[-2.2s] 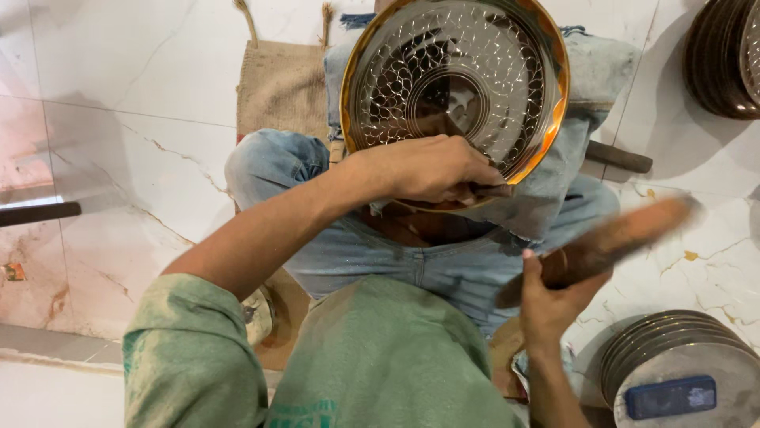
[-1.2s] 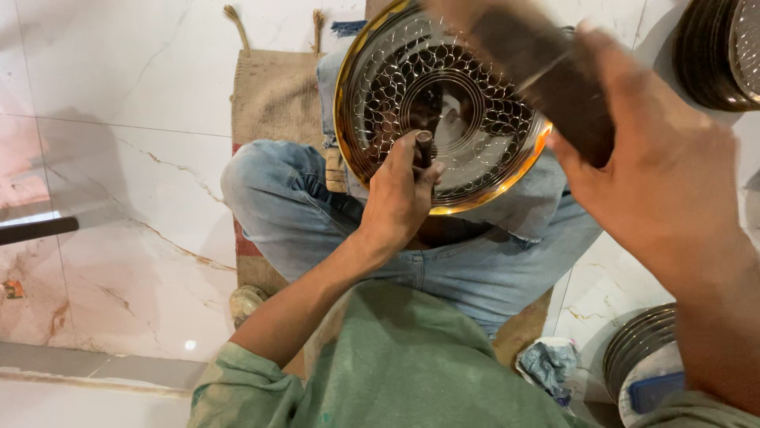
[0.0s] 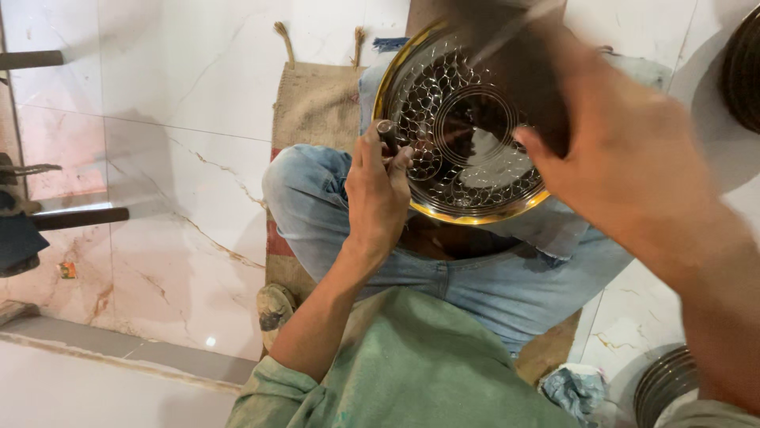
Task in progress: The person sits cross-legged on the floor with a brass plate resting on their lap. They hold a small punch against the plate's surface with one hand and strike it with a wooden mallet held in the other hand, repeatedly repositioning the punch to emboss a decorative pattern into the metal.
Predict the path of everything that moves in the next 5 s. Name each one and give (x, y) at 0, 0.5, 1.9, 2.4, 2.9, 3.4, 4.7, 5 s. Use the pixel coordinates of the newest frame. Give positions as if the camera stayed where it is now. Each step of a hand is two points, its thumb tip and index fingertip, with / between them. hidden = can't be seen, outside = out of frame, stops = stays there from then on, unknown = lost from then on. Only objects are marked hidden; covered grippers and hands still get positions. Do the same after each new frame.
small metal punch: (387, 137) (381, 153) (472, 164) (468, 125) (444, 145) (386, 164) (417, 170) (454, 152)
wooden mallet: (522, 59) (493, 121) (661, 236) (598, 254) (558, 137) (438, 124) (512, 141) (571, 108)
left hand: (408, 151)/(388, 124) (408, 160)/(388, 144) (458, 187)/(485, 145) (464, 166)/(471, 132) (444, 171)/(444, 137) (415, 172)/(398, 167) (435, 170)/(424, 161) (456, 176)/(458, 152)
right hand: (535, 138)/(564, 37) (576, 154)/(506, 76) (591, 241)/(702, 214) (542, 279)/(614, 246) (593, 197)/(602, 120) (544, 160)/(457, 97) (580, 164)/(508, 81) (602, 187)/(608, 106)

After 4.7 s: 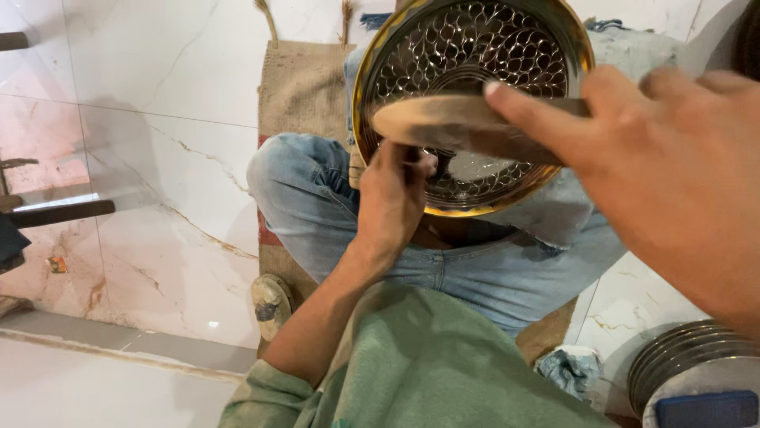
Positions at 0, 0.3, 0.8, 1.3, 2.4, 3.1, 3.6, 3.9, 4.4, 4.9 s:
small metal punch: (410, 157) (448, 138) (483, 179) (401, 130) (463, 134) (513, 201) (520, 189) (512, 175) (436, 113) (422, 136)
wooden mallet: (511, 128) (574, 89) (566, 241) (576, 119) (576, 149) (581, 271) (633, 288) (573, 233) (599, 182) (620, 92)
left hand: (429, 158)/(416, 148) (451, 164)/(452, 138) (468, 180)/(499, 160) (434, 136)/(416, 112) (468, 153)/(470, 128) (481, 210)/(508, 203) (488, 201)/(537, 190) (489, 190)/(528, 164) (462, 139)/(452, 111) (452, 147)/(429, 123)
right hand: (583, 152)/(506, 62) (605, 174)/(615, 87) (541, 268)/(601, 238) (539, 177)/(611, 123) (618, 181)/(639, 79) (531, 277)/(591, 258) (545, 280)/(643, 281) (548, 266)/(615, 234) (574, 241)/(640, 161) (562, 163)/(609, 43)

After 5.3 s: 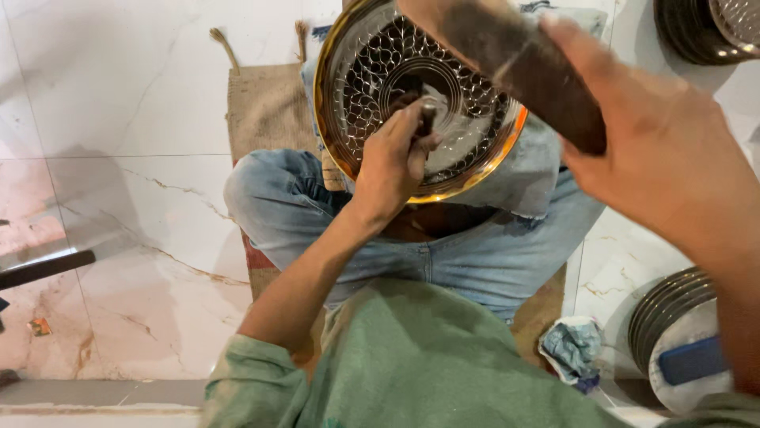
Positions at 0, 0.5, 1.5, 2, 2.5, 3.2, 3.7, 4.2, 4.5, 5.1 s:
small metal punch: (425, 118) (485, 156) (469, 127) (393, 129) (393, 129) (482, 128) (487, 135) (459, 112) (412, 108) (402, 109)
wooden mallet: (528, 69) (596, 207) (631, 138) (537, 113) (458, 97) (561, 156) (614, 211) (589, 122) (530, 117) (480, 70)
left hand: (433, 138)/(433, 104) (465, 172)/(498, 143) (454, 151)/(473, 117) (421, 132)/(399, 116) (415, 129)/(399, 121) (461, 150)/(484, 119) (466, 151)/(502, 124) (456, 133)/(466, 102) (427, 121)/(416, 91) (423, 119)/(404, 95)
right hand: (581, 161)/(530, 66) (548, 230)/(621, 192) (560, 203)/(607, 145) (586, 155)/(560, 76) (542, 127)/(447, 39) (558, 200)/(611, 145) (540, 231)/(631, 203) (570, 181)/(612, 116) (579, 165)/(564, 82) (575, 123)/(507, 30)

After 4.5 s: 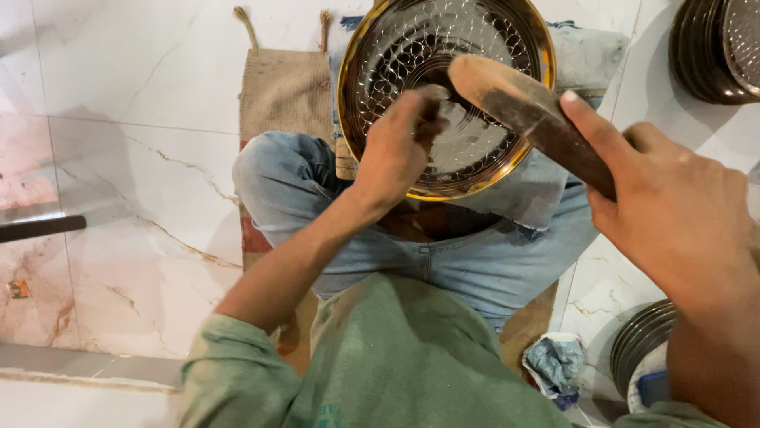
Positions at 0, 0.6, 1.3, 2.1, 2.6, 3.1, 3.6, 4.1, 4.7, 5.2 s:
embossed gold-rimmed plate: (446, 90) (446, 90) (446, 90) (446, 90) (446, 90) (446, 90) (446, 90) (444, 90) (465, 133) (681, 68)
small metal punch: (430, 107) (419, 108) (499, 141) (476, 112) (438, 114) (422, 100) (463, 103) (320, 70) (362, 156) (363, 153)
wooden mallet: (546, 128) (507, 74) (553, 206) (588, 127) (526, 118) (603, 40) (611, 104) (590, 211) (505, 277) (505, 277)
left hand: (442, 122)/(436, 91) (439, 120)/(423, 94) (480, 147)/(510, 134) (465, 132)/(486, 99) (447, 129)/(443, 99) (440, 119)/(424, 84) (446, 128)/(474, 90) (339, 84)/(333, 62) (384, 151)/(372, 145) (391, 148)/(389, 145)
right hand: (588, 181)/(583, 97) (591, 138)/(539, 38) (546, 242)/(605, 203) (569, 188)/(621, 121) (588, 173)/(564, 77) (570, 119)/(622, 17) (579, 166)/(645, 84) (539, 237)/(612, 203) (463, 235)/(440, 236) (650, 161)/(625, 164)

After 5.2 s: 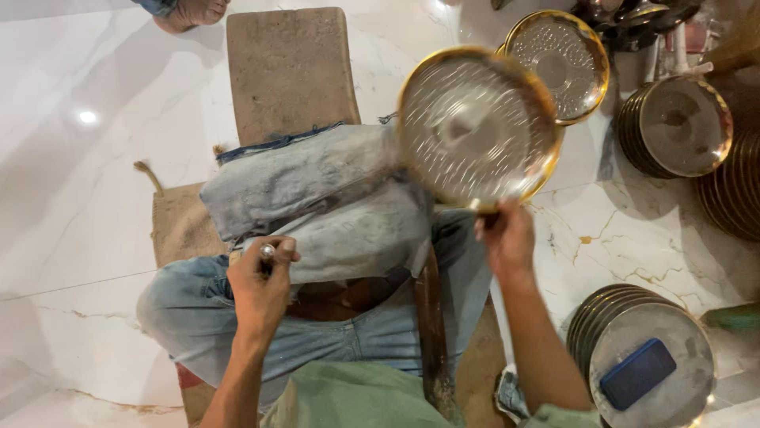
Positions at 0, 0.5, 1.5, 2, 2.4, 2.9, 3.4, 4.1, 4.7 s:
embossed gold-rimmed plate: (479, 128) (565, 56) (513, 87) stops
smooth gold-rimmed plate: (685, 126) (685, 126) (646, 129) (463, 139) (333, 187) (343, 184) (351, 185) stops
small metal punch: (267, 257) (268, 260) (292, 250) (260, 241) (248, 231) (263, 208) (276, 207) (278, 217) (254, 215)
crumpled blue-white rag: (511, 392) (511, 392) (511, 392) (511, 392) (511, 392) (536, 372) (351, 137) (321, 241) (288, 257)
left hand: (290, 245)/(291, 242) (281, 238)/(277, 237) (306, 238)/(297, 233) (278, 226)/(274, 217) (267, 227)/(264, 229) (276, 203)/(275, 212) (285, 201)/(281, 194) (282, 217)/(283, 208) (262, 212)/(265, 217)
right hand: (504, 192)/(489, 200) (561, 89)/(534, 109) (650, 145)/(655, 149) (497, 234)/(499, 237) (483, 268)/(494, 246) (541, 344)/(565, 322) (383, 150)/(376, 116) (358, 246)/(363, 241) (319, 283)/(315, 276)

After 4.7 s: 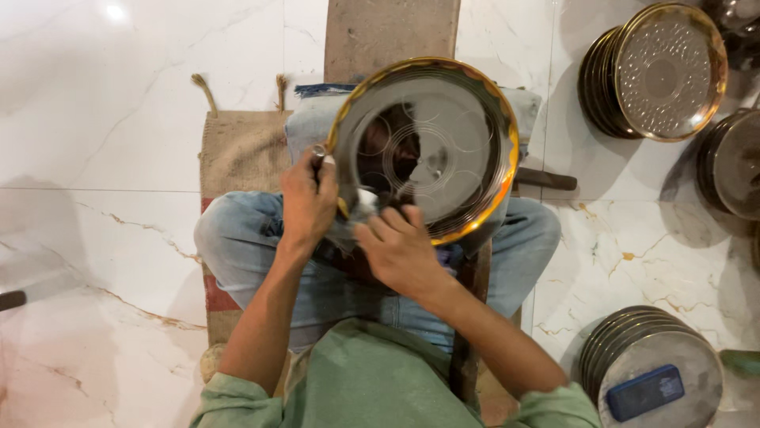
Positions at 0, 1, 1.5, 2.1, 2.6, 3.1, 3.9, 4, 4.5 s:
small metal punch: (317, 158) (427, 171) (454, 186) (385, 197) (409, 186) (362, 163) (461, 198) (463, 199) (447, 174)
wooden mallet: (469, 321) (499, 316) (591, 229) (457, 166) (504, 178) (508, 155) (541, 255) (574, 279) (514, 194)
crumpled blue-white rag: (362, 212) (556, 378) stops
left hand: (327, 157)/(326, 162) (427, 196)/(429, 168) (441, 210)/(466, 175) (407, 194)/(387, 173) (426, 192)/(421, 167) (392, 170)/(378, 146) (435, 213)/(469, 191) (437, 214)/(471, 192) (433, 196)/(454, 165)
right hand: (371, 242)/(368, 234) (485, 334)/(514, 295) (546, 273)/(616, 238) (535, 200)/(461, 133) (561, 224)/(531, 153) (476, 211)/(531, 168) (510, 285)/(571, 257) (518, 274)/(600, 260) (534, 234)/(570, 180)

